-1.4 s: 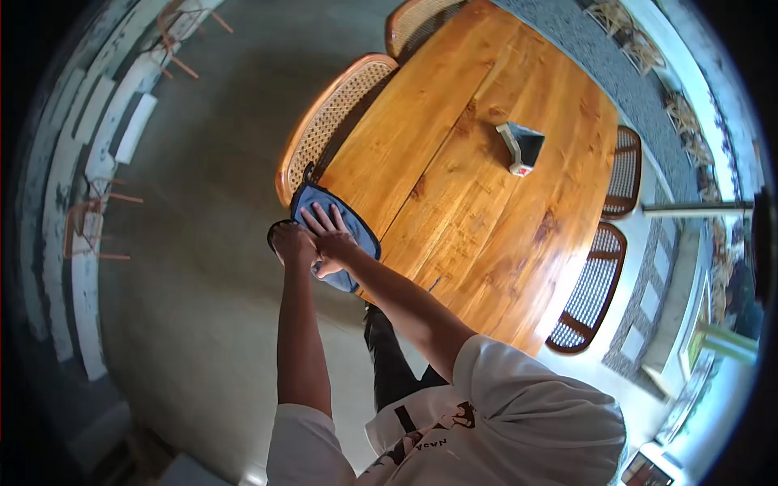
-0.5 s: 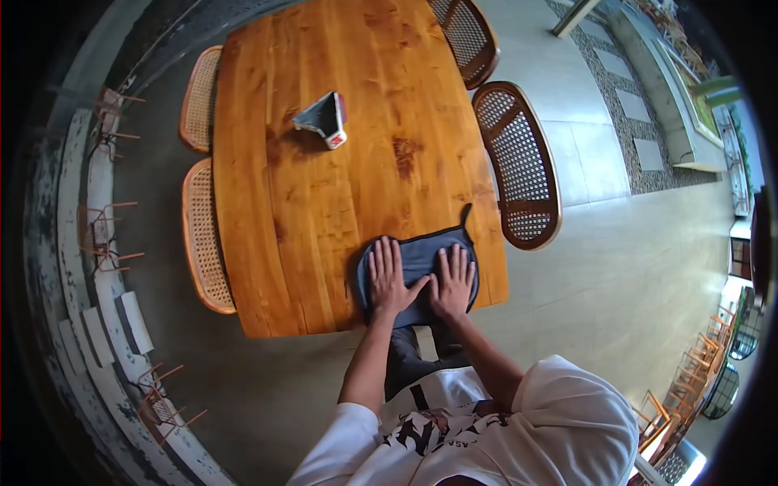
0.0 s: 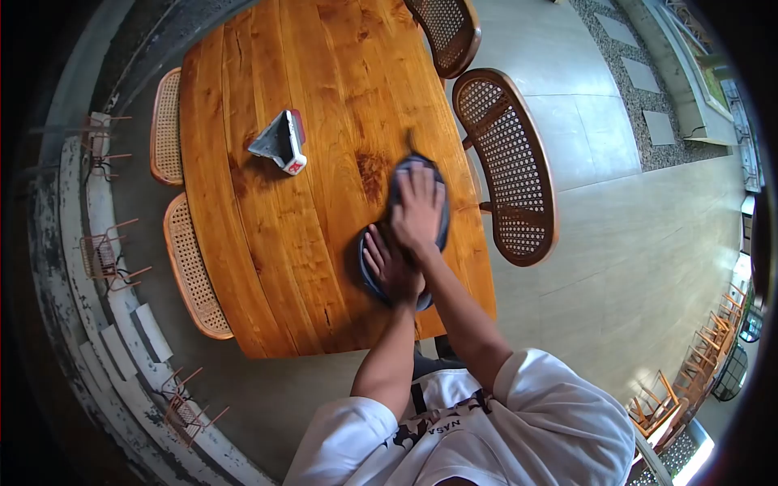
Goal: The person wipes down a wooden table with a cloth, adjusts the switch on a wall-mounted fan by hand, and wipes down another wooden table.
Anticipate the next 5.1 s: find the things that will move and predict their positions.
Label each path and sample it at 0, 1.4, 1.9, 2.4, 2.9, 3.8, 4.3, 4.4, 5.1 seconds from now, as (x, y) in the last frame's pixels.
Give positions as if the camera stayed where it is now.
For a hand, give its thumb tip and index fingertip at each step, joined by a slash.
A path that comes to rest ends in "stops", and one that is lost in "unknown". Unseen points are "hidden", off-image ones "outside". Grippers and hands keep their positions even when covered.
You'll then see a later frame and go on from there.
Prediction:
blue-gray cleaning cloth: (405, 233) (423, 261) (428, 255) (403, 225) (430, 272) (430, 280) (305, 320) (269, 322) (330, 293)
right hand: (401, 204)/(405, 173) (439, 263)/(452, 237) (440, 247)/(450, 219) (381, 194)/(375, 164) (441, 280)/(456, 254) (450, 289)/(466, 266) (319, 331)/(320, 304) (278, 333)/(270, 310) (353, 299)/(370, 282)

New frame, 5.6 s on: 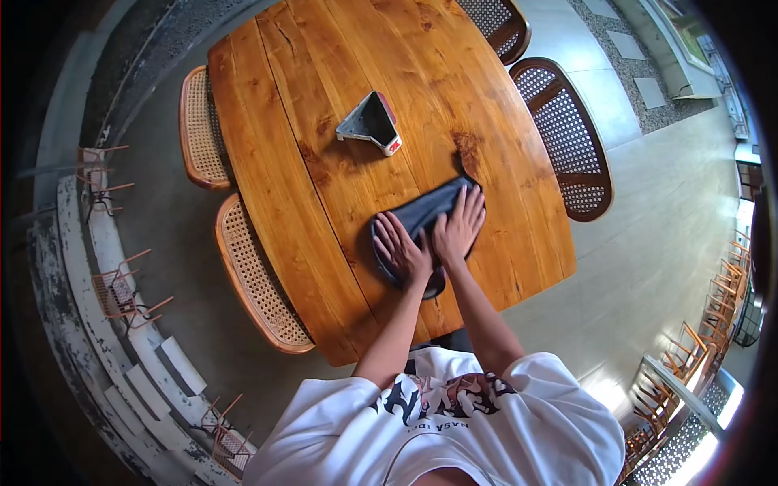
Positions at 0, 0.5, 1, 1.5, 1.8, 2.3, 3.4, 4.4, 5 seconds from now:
blue-gray cleaning cloth: (425, 231) (400, 165) (419, 164) (434, 281) (375, 220) (406, 167) (397, 173) (356, 336) (345, 318)
triangular ashtray: (371, 124) (366, 120) (360, 104) (360, 104) (360, 104) (380, 103) (358, 104) stops
left hand: (420, 228)/(387, 213) (401, 157)/(361, 150) (418, 162)/(397, 134) (420, 283)/(399, 271) (355, 210)/(334, 199) (402, 168)/(383, 148) (400, 176)/(376, 162) (367, 343)/(343, 334) (341, 324)/(330, 303)
right hand: (446, 213)/(468, 188) (407, 127)/(408, 100) (430, 150)/(427, 125) (452, 271)/(452, 245) (388, 223)/(381, 194) (419, 158)/(432, 131) (406, 159)/(406, 130) (371, 344)/(354, 326) (349, 324)/(333, 298)

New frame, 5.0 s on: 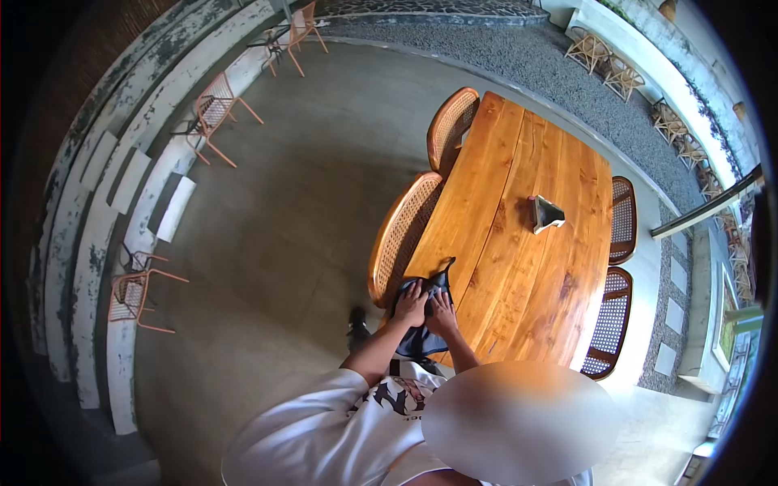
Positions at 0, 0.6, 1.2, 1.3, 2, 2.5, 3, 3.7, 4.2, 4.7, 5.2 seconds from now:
blue-gray cleaning cloth: (424, 311) (419, 292) (430, 263) (443, 252) (407, 309) (449, 220) (425, 265) (425, 268) (452, 211) (469, 166) (478, 161)
left hand: (421, 311)/(426, 293) (412, 291)/(427, 269) (428, 264)/(446, 234) (436, 254)/(456, 225) (388, 300)/(416, 305) (443, 210)/(467, 208) (412, 240)/(442, 258) (426, 261)/(452, 247) (447, 203)/(467, 189) (462, 163)/(483, 152) (470, 157)/(494, 150)
right hand: (424, 316)/(430, 292) (413, 297)/(423, 275) (418, 273)/(445, 256) (426, 260)/(454, 248) (386, 309)/(411, 328) (427, 212)/(446, 224) (413, 269)/(423, 289) (415, 274)/(436, 301) (434, 213)/(458, 232) (449, 164)/(470, 178) (460, 160)/(482, 172)

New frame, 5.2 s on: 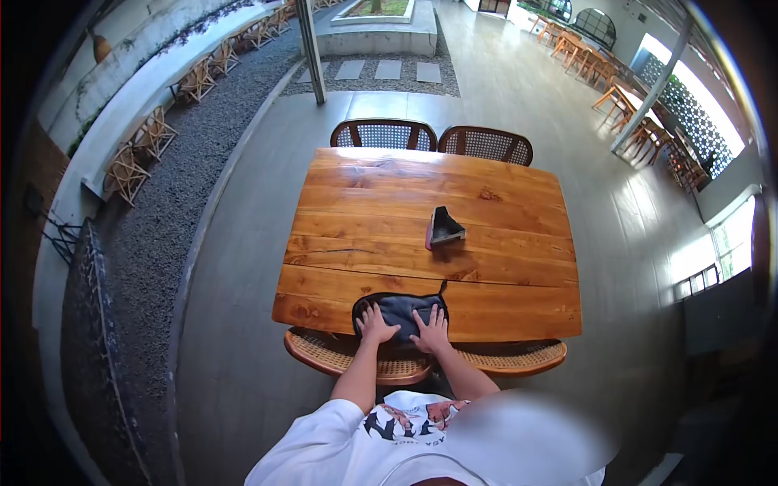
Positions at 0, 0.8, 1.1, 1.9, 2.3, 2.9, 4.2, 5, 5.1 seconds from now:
blue-gray cleaning cloth: (401, 317) (316, 319) (307, 309) (304, 274) (310, 254) (322, 200) (352, 172) (424, 165) (436, 164)
left hand: (399, 328)/(372, 301) (316, 327)/(297, 303) (308, 322)/(294, 294) (300, 265)/(303, 248) (303, 262)/(306, 230) (315, 203)/(320, 179) (346, 173)/(375, 162) (420, 158)/(439, 153) (434, 159)/(452, 154)
right hand: (409, 337)/(415, 309) (315, 341)/(321, 317) (306, 329)/(306, 308) (296, 283)/(302, 261) (299, 267)/(308, 244) (314, 213)/(324, 186) (345, 159)/(362, 170) (420, 165)/(433, 172) (431, 163)/(446, 169)

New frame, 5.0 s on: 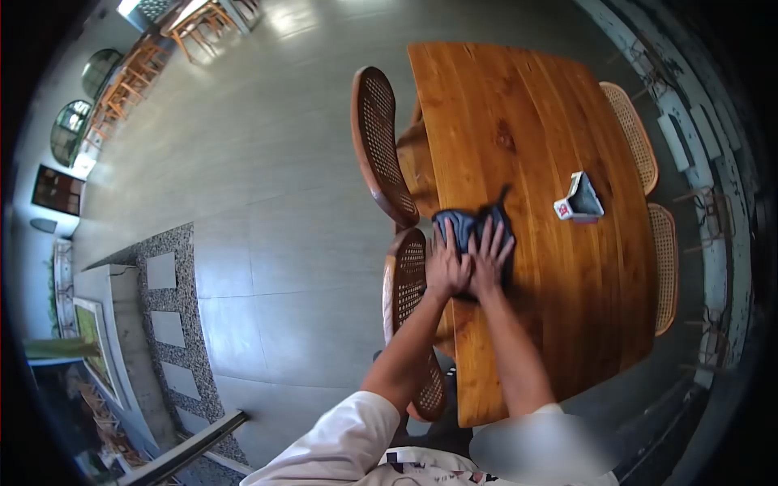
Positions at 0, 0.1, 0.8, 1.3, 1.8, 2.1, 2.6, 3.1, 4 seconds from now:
blue-gray cleaning cloth: (472, 247) (465, 226) (447, 149) (430, 87) (425, 57) (430, 58) (456, 59) (486, 60) (573, 75)
left hand: (467, 255)/(443, 222) (460, 231)/(439, 199) (442, 148)/(433, 121) (427, 83)/(420, 67) (422, 54)/(427, 45) (428, 58)/(432, 61) (466, 50)/(455, 56) (497, 48)/(486, 55) (581, 69)/(575, 69)
right hand: (462, 256)/(473, 230) (454, 235)/(463, 208) (436, 158)/(448, 135) (417, 95)/(432, 77) (409, 62)/(432, 45) (418, 49)/(438, 39) (455, 54)/(475, 57) (485, 60)/(503, 64) (572, 73)/(587, 80)

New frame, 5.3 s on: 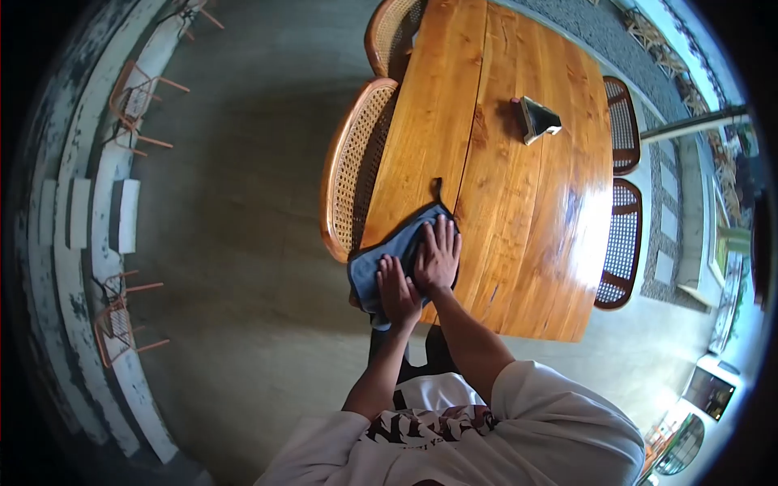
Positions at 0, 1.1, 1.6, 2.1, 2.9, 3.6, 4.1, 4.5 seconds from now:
blue-gray cleaning cloth: (400, 264) (442, 124) (415, 252) (460, 313) (556, 311) (410, 306) (397, 320) (372, 326)
left hand: (410, 277)/(394, 257) (451, 130)/(443, 111) (431, 286)/(430, 244) (435, 340)/(470, 305) unknown
right hand: (424, 245)/(429, 222) (458, 110)/(469, 94) (427, 256)/(442, 231) (470, 313)/(494, 319) (564, 308)/(583, 306) (408, 333)/(413, 306) (382, 332)/(403, 311) (385, 332)/(400, 316)

